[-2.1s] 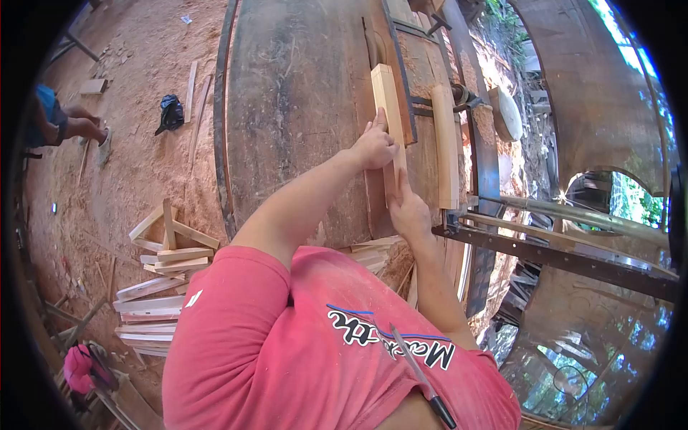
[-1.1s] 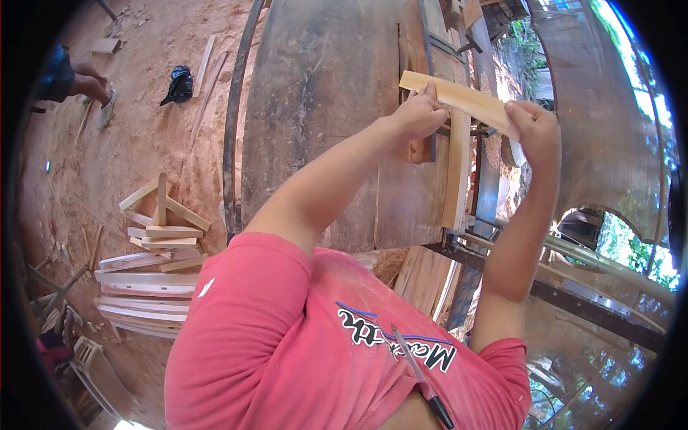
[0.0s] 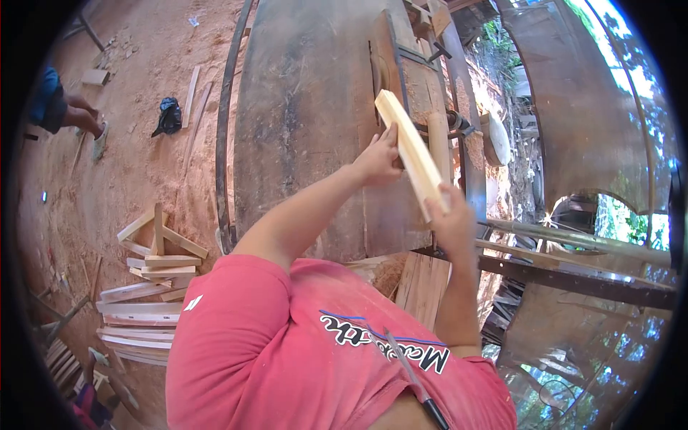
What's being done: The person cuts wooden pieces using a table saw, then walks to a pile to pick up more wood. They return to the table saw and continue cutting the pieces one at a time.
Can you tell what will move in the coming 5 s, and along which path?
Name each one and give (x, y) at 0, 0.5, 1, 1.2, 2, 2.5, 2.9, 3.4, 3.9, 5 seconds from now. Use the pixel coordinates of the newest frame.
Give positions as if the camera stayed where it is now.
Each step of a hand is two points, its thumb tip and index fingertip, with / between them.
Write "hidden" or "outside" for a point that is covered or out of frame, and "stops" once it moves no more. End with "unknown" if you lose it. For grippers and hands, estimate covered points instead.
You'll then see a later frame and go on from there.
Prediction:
short pale wooden piece: (413, 154) (436, 178) (392, 184) (390, 182) (390, 162) (389, 158) (390, 156) (412, 148) (435, 91) (435, 87)
left hand: (395, 168)/(394, 160) (441, 193)/(433, 191) (396, 194)/(385, 188) (395, 189)/(383, 190) (394, 168)/(388, 169) (393, 162)/(388, 163) (394, 160)/(388, 161) (398, 147)/(390, 144) (417, 104)/(417, 110) (417, 105)/(415, 104)
right hand: (430, 201)/(442, 190) (407, 250)/(429, 229) (391, 245)/(406, 225) (390, 249)/(401, 223) (390, 229)/(402, 200) (390, 222)/(401, 195) (390, 221)/(400, 194) (433, 196)/(439, 180) (487, 78)/(485, 84) (485, 68)/(487, 75)

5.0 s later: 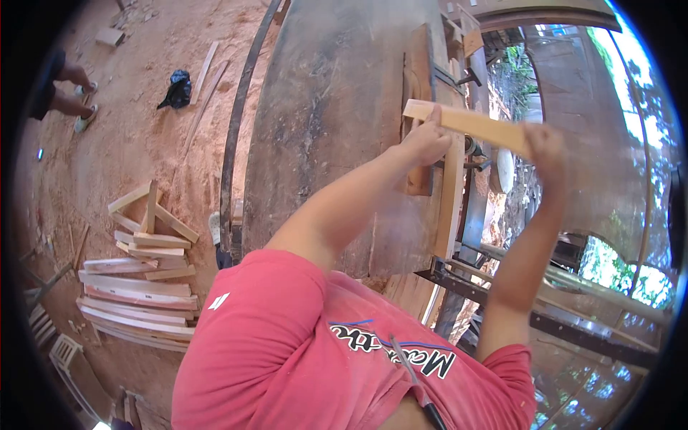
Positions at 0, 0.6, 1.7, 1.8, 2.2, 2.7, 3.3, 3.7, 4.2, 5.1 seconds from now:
short pale wooden piece: (471, 125) (392, 217) (156, 266) (163, 250) stops
short pale wooden piece: (450, 196) (450, 196) (447, 212) (449, 219) (429, 221) (404, 213) (408, 193) (408, 186) stops
left hand: (447, 137)/(444, 133) (395, 239)/(378, 229) (157, 251)/(153, 254) (160, 235)/(158, 237) (302, 147)/(296, 139) (406, 210)/(393, 198) (409, 197)/(399, 197) (410, 191)/(400, 189) stops
right hand: (528, 124)/(525, 128) (376, 287)/(389, 273) (436, 244)/(435, 233) (434, 258)/(427, 241) (409, 270)/(421, 249) (388, 276)/(409, 254) (395, 258)/(412, 233) (396, 250)/(413, 225) stops

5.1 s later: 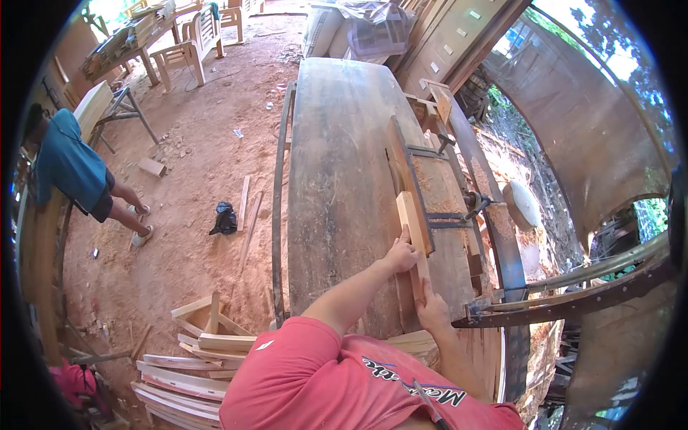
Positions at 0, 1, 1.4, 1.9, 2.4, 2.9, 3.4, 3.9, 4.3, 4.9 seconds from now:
short pale wooden piece: (414, 247) (433, 183) (431, 168) (426, 242) (420, 281) (426, 270) (419, 273) (417, 262) (415, 252) (414, 248)
left hand: (419, 250)/(414, 254) (425, 203)/(426, 212) (424, 196)/(421, 192) (419, 256)/(414, 240) (412, 305)/(417, 298) (434, 263)/(437, 266) (421, 277)/(409, 270) (421, 261)/(416, 267) (419, 251)/(414, 254) (418, 247)/(414, 249)
right hand: (419, 302)/(429, 277) (460, 155)/(467, 163) (453, 132)/(460, 138) (441, 286)/(452, 269) (422, 337)/(433, 330) (421, 339)/(428, 321) (419, 331)/(437, 307) (421, 320)/(430, 295) (419, 308)/(428, 283) (418, 303)/(427, 277)

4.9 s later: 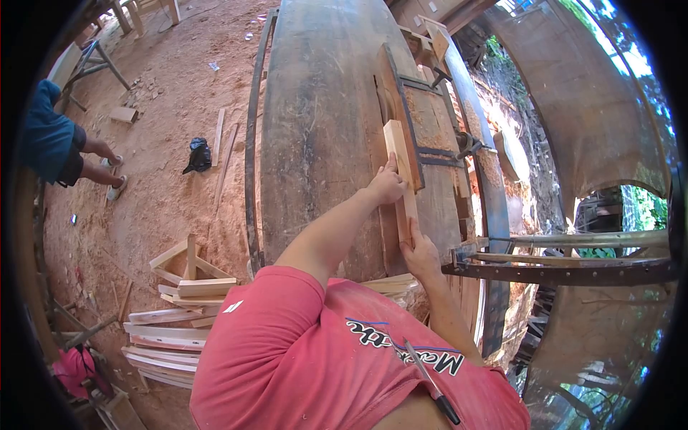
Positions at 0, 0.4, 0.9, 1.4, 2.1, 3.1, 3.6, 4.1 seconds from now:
short pale wooden piece: (402, 183) (404, 183) (433, 156) (439, 117) (433, 133) (363, 180) (259, 223) (200, 303)
left hand: (406, 182)/(401, 184) (406, 180)/(401, 183) (412, 153)/(412, 157) (415, 127)/(414, 135) (414, 136)/(401, 116) (399, 238)/(383, 222) (302, 327)/(292, 313) (280, 360)/(278, 364)
right hand: (404, 244)/(415, 216) (407, 242)/(416, 215) (461, 169)/(463, 159) (466, 87)/(469, 92) (470, 122)/(470, 121) (409, 265)/(418, 249) (405, 266)/(407, 258) (407, 340)/(407, 341)

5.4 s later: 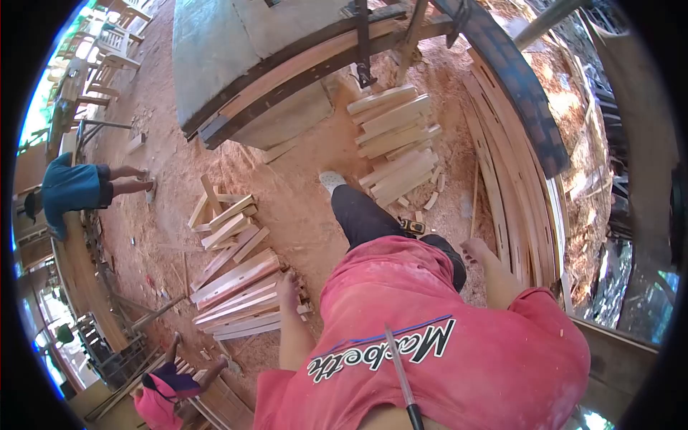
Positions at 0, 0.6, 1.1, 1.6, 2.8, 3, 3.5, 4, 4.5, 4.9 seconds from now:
bundle of pale wooden pieces: (402, 176) (402, 176) (402, 176) (405, 168) (402, 179) (402, 179) (399, 179) (404, 180) (411, 183) (420, 185)
left hand: (292, 273)/(296, 275) (320, 248)/(325, 249) (359, 215)/(364, 222) (360, 185)/(363, 194) (360, 192)/(368, 200) (362, 192)/(368, 200) (362, 194)/(365, 197) (394, 189)/(388, 193) (401, 193)/(395, 197) (409, 200)/(415, 203)
right hand: (462, 241)/(463, 244) (495, 205)/(496, 202) (440, 158)/(443, 163) (427, 153)/(435, 157) (433, 168)/(427, 177) (434, 169)/(429, 179) (434, 170)/(430, 181) (417, 183)/(406, 186) (438, 169)/(428, 171) (444, 161)/(433, 162)

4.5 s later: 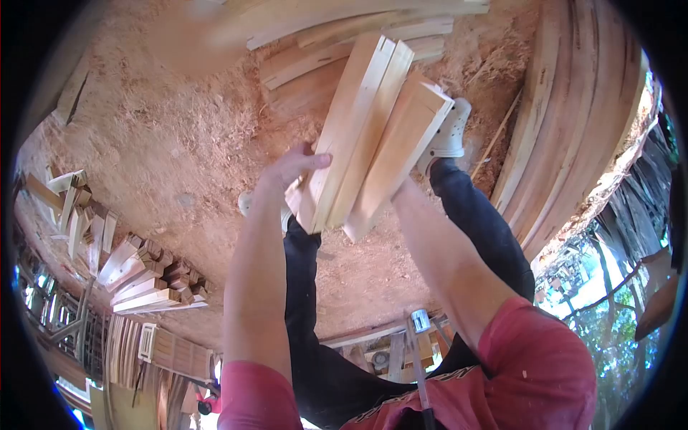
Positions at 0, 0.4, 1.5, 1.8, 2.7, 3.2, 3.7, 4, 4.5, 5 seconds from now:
bundle of pale wooden pieces: (368, 140) (401, 197) hidden hidden hidden hidden hidden hidden hidden hidden
left hand: (334, 164)/(321, 143) (355, 214)/(369, 201) unknown
right hand: (451, 101)/(419, 93) (497, 116)/(456, 95) unknown

